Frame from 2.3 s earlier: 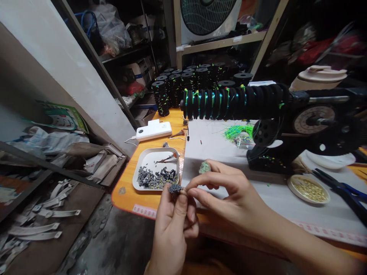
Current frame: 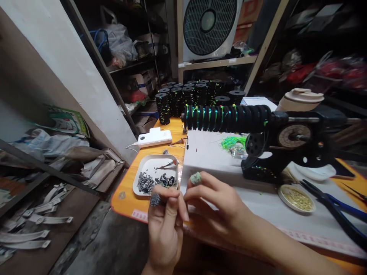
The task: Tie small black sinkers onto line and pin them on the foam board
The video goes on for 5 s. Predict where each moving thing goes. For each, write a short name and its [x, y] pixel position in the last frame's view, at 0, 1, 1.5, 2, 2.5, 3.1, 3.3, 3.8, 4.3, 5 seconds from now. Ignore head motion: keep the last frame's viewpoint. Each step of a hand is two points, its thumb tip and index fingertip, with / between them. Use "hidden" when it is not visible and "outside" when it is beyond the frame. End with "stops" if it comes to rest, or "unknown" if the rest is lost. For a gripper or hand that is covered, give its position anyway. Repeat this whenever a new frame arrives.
gray bundle of line stopper beads: [155, 200] [144, 203] [148, 207] [147, 212] [134, 215] [152, 173] [156, 164] [152, 195] [154, 197] [151, 216]
small black sinker: hidden hidden hidden hidden hidden hidden hidden [176, 201] [179, 204] [183, 204]
left hand: [174, 196]/[177, 201] [164, 200]/[168, 199] [167, 202]/[172, 206] [170, 206]/[172, 209] [149, 205]/[155, 208] [160, 176]/[163, 176] [167, 173]/[168, 173] [175, 199]/[175, 199] [178, 201]/[178, 200] [183, 206]/[182, 204]
right hand: [192, 202]/[187, 202] [208, 186]/[194, 185] [198, 201]/[187, 204] [189, 212]/[182, 214] [184, 223]/[175, 228] [190, 209]/[184, 218] [192, 202]/[184, 214] [192, 211]/[200, 220] [192, 211]/[202, 222] [187, 204]/[181, 210]

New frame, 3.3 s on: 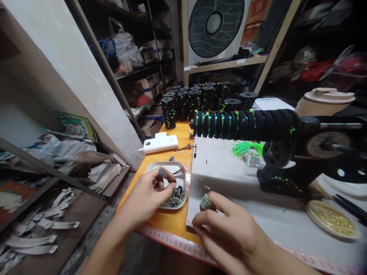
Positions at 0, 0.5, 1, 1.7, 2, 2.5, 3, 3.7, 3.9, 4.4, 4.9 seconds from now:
gray bundle of line stopper beads: [162, 173] [159, 211] [162, 214] [159, 238] [147, 227] [168, 237] [138, 267] [171, 159] [182, 182] [193, 202] [170, 207]
small black sinker: hidden [186, 220] [189, 224] [195, 225] [198, 219] [206, 180] hidden hidden hidden hidden hidden
left hand: [174, 183]/[175, 183] [185, 217]/[185, 217] [189, 221]/[188, 218] [194, 226]/[194, 225] [173, 219]/[175, 229] [189, 229]/[195, 249] [178, 232]/[172, 230] [176, 164]/[178, 164] [184, 184]/[195, 194] [203, 206]/[207, 204] [179, 207]/[184, 220]
right hand: [205, 222]/[196, 236] [206, 233]/[216, 247] [205, 234]/[219, 249] [199, 224]/[192, 232] [207, 223]/[198, 217] [212, 176]/[200, 180] [194, 247]/[187, 248] [209, 212]/[204, 218] [210, 201]/[205, 206] [206, 203]/[202, 208] [205, 211]/[198, 214]

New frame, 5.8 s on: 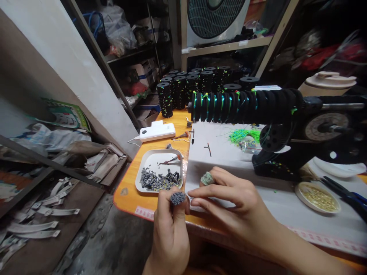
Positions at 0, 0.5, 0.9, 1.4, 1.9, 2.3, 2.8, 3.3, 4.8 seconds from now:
gray bundle of line stopper beads: [178, 199] [139, 204] [114, 219] outside [146, 197] [135, 208] [181, 134] [174, 171] [163, 146]
left hand: [177, 197]/[184, 208] [156, 198]/[162, 198] [135, 207]/[150, 218] [105, 243]/[130, 254] [169, 202]/[171, 210] [164, 204]/[163, 206] [203, 134]/[201, 130] [191, 173]/[191, 183] [166, 155]/[169, 152]
right hand: [197, 196]/[191, 199] [202, 203]/[194, 206] [200, 205]/[191, 203] [209, 187]/[200, 191] [190, 204]/[184, 204] [222, 153]/[219, 146] [207, 174]/[215, 197] unknown

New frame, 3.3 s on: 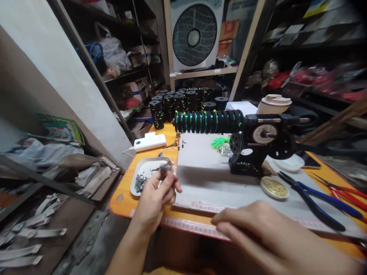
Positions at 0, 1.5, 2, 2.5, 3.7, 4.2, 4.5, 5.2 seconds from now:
gray bundle of line stopper beads: [163, 171] [155, 154] [157, 174] [161, 192] [153, 205] [123, 186] [163, 162] [177, 185]
orange bundle of line stopper beads: hidden hidden [172, 169] [174, 184] [164, 195] [133, 172] [169, 164] [169, 163]
left hand: [176, 172]/[177, 180] [158, 161]/[160, 158] [170, 172]/[171, 174] [178, 187]/[177, 186] [168, 193]/[170, 198] [146, 171]/[146, 176] [165, 167]/[167, 164] [182, 184]/[189, 192]

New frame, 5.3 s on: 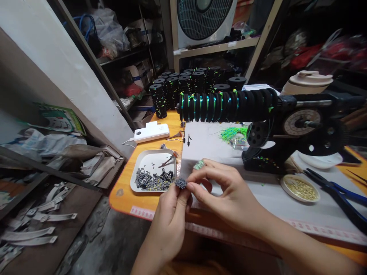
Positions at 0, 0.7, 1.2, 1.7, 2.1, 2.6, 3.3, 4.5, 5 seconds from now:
gray bundle of line stopper beads: [181, 183] [157, 183] [163, 183] [165, 184] [127, 201] [154, 185] [148, 188] [143, 207] [156, 200]
left hand: [188, 185]/[193, 194] [166, 186]/[168, 197] [174, 187]/[174, 196] [175, 186]/[173, 195] [145, 191]/[147, 191] [153, 186]/[166, 183] [175, 183]/[175, 185] [169, 190]/[173, 199] unknown
right hand: [191, 183]/[189, 189] [191, 187]/[181, 189] [192, 188]/[181, 190] [189, 192]/[178, 192] [189, 196]/[185, 202] [193, 189]/[187, 194] [195, 193]/[200, 202] [188, 194]/[185, 198] [196, 149]/[187, 151]

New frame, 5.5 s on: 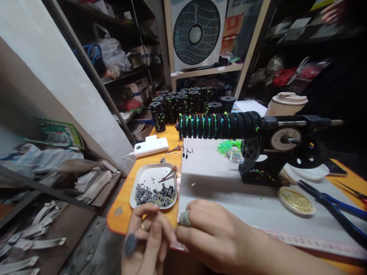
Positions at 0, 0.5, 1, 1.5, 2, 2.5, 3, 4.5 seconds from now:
gray bundle of line stopper beads: [169, 212] [177, 207] [181, 208] [158, 206] [165, 202] [129, 205] [168, 168] [149, 219]
orange bundle of line stopper beads: [173, 170] [173, 170] [173, 170] [173, 170] [173, 170] [173, 170] [175, 168] [162, 208]
right hand: [186, 235]/[178, 238] [191, 200]/[185, 204] [189, 204]/[186, 209] [190, 207]/[183, 211] [191, 209]/[182, 210] [197, 210]/[194, 216] [195, 202]/[190, 205] [196, 205]/[187, 207]

